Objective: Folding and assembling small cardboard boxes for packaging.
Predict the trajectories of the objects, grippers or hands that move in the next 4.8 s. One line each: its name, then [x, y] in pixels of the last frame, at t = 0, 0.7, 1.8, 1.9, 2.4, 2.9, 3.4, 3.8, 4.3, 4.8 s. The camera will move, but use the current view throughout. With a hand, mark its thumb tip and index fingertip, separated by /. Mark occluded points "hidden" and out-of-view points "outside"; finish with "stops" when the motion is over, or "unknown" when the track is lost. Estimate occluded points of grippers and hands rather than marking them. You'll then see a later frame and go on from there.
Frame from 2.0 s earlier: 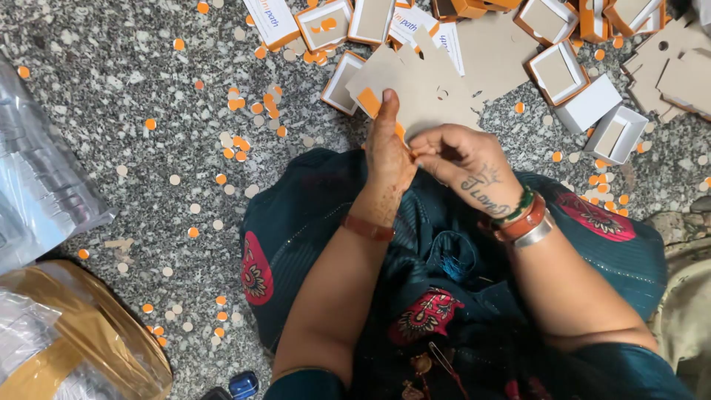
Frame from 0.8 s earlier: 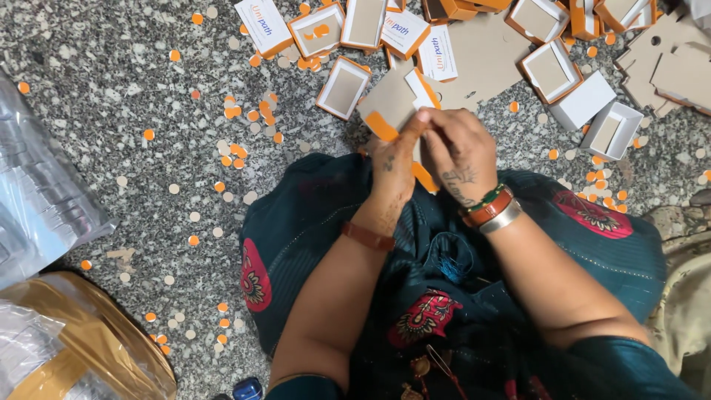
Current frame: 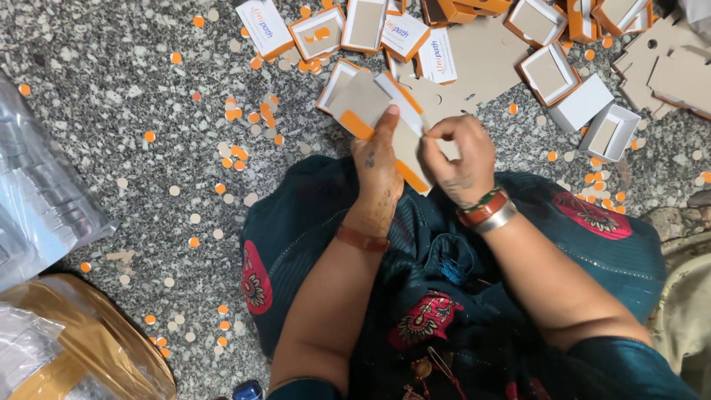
orange and white cardboard box: [387, 128] [412, 135] [437, 153] [429, 149] [455, 136] [454, 165] [451, 199] [436, 206] [430, 181] [428, 181]
left hand: [394, 111]/[386, 99] [432, 118]/[423, 103] [444, 128]/[441, 118] [435, 129]/[433, 122] [437, 147]/[438, 90] [444, 134]/[446, 128] [429, 149]/[430, 129] [427, 155]/[431, 138] [427, 159]/[449, 120] [430, 142]/[440, 127]
right hand: [428, 135]/[435, 136] [432, 136]/[438, 133] [457, 140]/[456, 152] [448, 144]/[448, 154] [466, 149]/[489, 92] [475, 140]/[470, 132] [458, 145]/[465, 138] [447, 173]/[455, 161] [450, 164]/[471, 165] [448, 164]/[469, 164]

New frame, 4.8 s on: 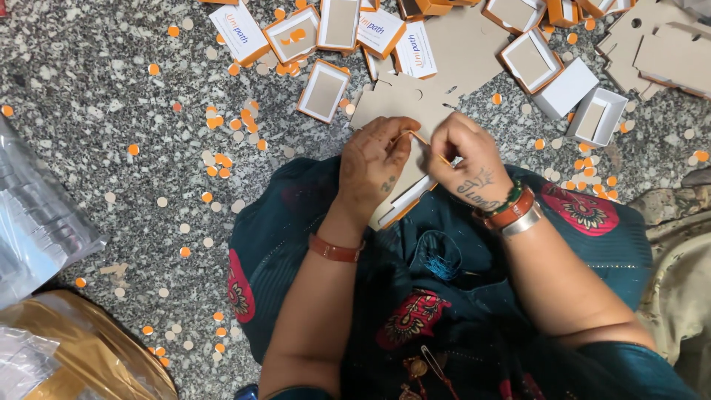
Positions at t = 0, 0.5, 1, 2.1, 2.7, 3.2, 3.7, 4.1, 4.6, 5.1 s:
orange and white cardboard box: [409, 178] [393, 137] [383, 152] [402, 110] [434, 121] [434, 161] [429, 187] [428, 189] [411, 172] [407, 177]
left hand: [407, 139]/[415, 123] [423, 157]/[430, 138] [420, 166]/[427, 142] [435, 155]/[439, 141] [412, 146]/[400, 80] [424, 135]/[428, 126] [413, 149]/[401, 130] [406, 155]/[408, 138] [403, 164]/[416, 116] [411, 139]/[411, 126]
right hand: [429, 159]/[448, 158] [439, 124]/[430, 104] [433, 132]/[418, 123] [460, 112]/[465, 99] [450, 130]/[468, 84] [459, 137]/[451, 131] [432, 147]/[439, 141] [431, 166]/[428, 150] [430, 156]/[449, 155] [433, 160]/[450, 160]

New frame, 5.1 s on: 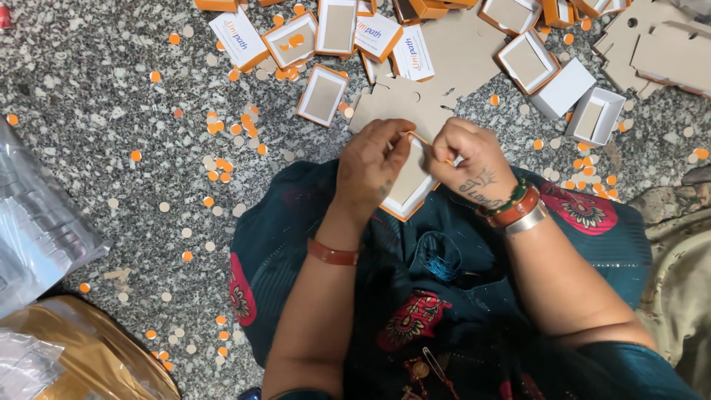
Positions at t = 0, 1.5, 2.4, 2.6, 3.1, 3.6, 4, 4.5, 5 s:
orange and white cardboard box: [408, 178] [402, 136] hidden hidden hidden hidden hidden hidden hidden
die-cut cardboard box blank with orange flaps: [400, 107] [400, 107] [400, 107] [384, 122] [393, 118] [405, 115] [408, 112] [406, 117] [471, 131]
left hand: [410, 139]/[410, 126] [425, 168]/[438, 137] [341, 111]/[338, 99] [352, 114]/[351, 102] [366, 113]/[361, 101] [374, 116]/[371, 104] [373, 115]/[369, 105] [370, 117]/[356, 96] [400, 120]/[411, 116]
right hand: [433, 159]/[451, 160] [443, 126]/[427, 119] [411, 138]/[428, 81] [414, 143]/[433, 82] [413, 134]/[418, 95] [410, 144]/[427, 84] [409, 142]/[426, 84] [434, 107]/[439, 96] [485, 100]/[495, 79]

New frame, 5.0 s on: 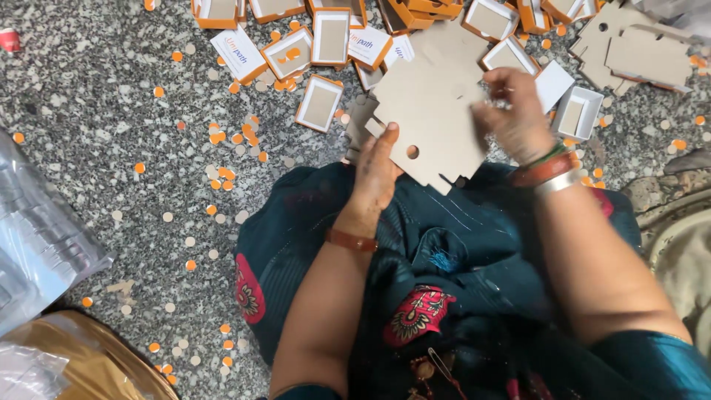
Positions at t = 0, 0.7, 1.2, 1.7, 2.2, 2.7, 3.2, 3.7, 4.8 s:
die-cut cardboard box blank with orange flaps: [431, 111] [421, 108] [418, 96] [440, 107] [421, 133] [433, 95] [406, 106] [408, 111] [401, 107]
flat die-cut cardboard blank: hidden hidden hidden [411, 114] [381, 91] stops
left hand: [393, 126]/[405, 122] [420, 144]/[397, 101] [414, 148]/[392, 104] [404, 144]/[394, 107] [403, 145]/[401, 121] [383, 136]/[411, 131] [373, 146]/[396, 147] [374, 146]/[378, 131] [367, 121]/[379, 104]
right hand: [473, 103]/[481, 83] [426, 148]/[415, 135] [421, 156]/[408, 146] [437, 142]/[425, 136] [409, 171]/[403, 165] [396, 167]/[399, 137] [394, 183]/[388, 141] [391, 182]/[401, 176] [401, 170]/[400, 164]

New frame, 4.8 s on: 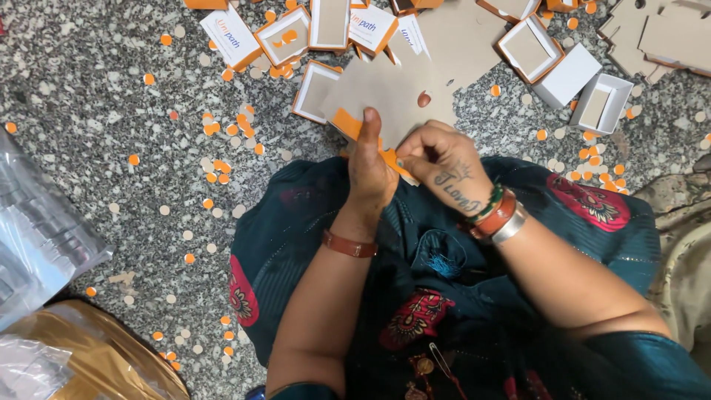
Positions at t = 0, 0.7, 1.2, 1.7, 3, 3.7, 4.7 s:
die-cut cardboard box blank with orange flaps: [389, 109] [385, 119] [389, 134] [373, 135] [452, 167] [439, 176] [399, 85]
left hand: [369, 111]/[383, 91] [383, 120]/[398, 102] [413, 131]/[409, 105] [374, 116]/[381, 102] [429, 170]/[432, 124] [415, 97]/[391, 79] [389, 75]/[402, 6]
right hand: [404, 163]/[403, 156] [419, 120]/[418, 111] [406, 127]/[420, 122] [405, 141]/[407, 138] [485, 152]/[480, 112] [462, 112]/[491, 66] [436, 51]/[449, 49]

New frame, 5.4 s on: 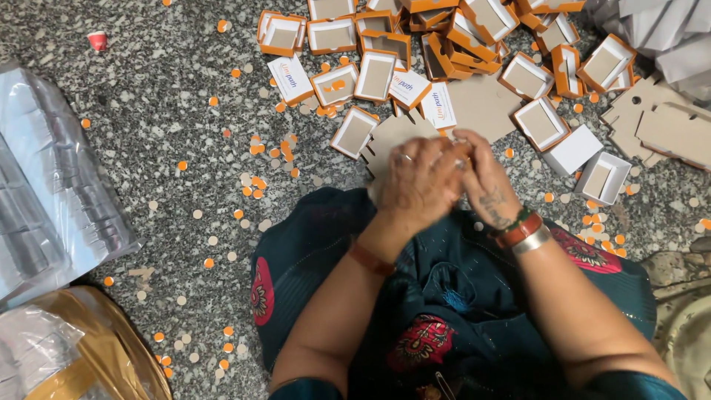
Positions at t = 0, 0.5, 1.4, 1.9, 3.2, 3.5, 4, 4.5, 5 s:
die-cut cardboard box blank with orange flaps: [431, 167] [426, 160] [423, 154] [446, 153] [441, 211] [435, 211] [429, 198] [423, 201] [432, 167]
left hand: [459, 170]/[463, 143] [450, 183]/[457, 173] [448, 190]/[460, 173] [428, 161]/[411, 117] [428, 185]/[435, 167] [422, 182]/[431, 169] [423, 191]/[435, 150] [424, 167]/[429, 157] [444, 196]/[449, 176]
right hand: [461, 169]/[460, 139] [473, 153]/[466, 134] [480, 150]/[476, 134] [455, 171]/[468, 156] [448, 188]/[444, 178] [446, 189]/[453, 182] [451, 185]/[463, 186] [449, 192]/[461, 190] [462, 168]/[454, 140]

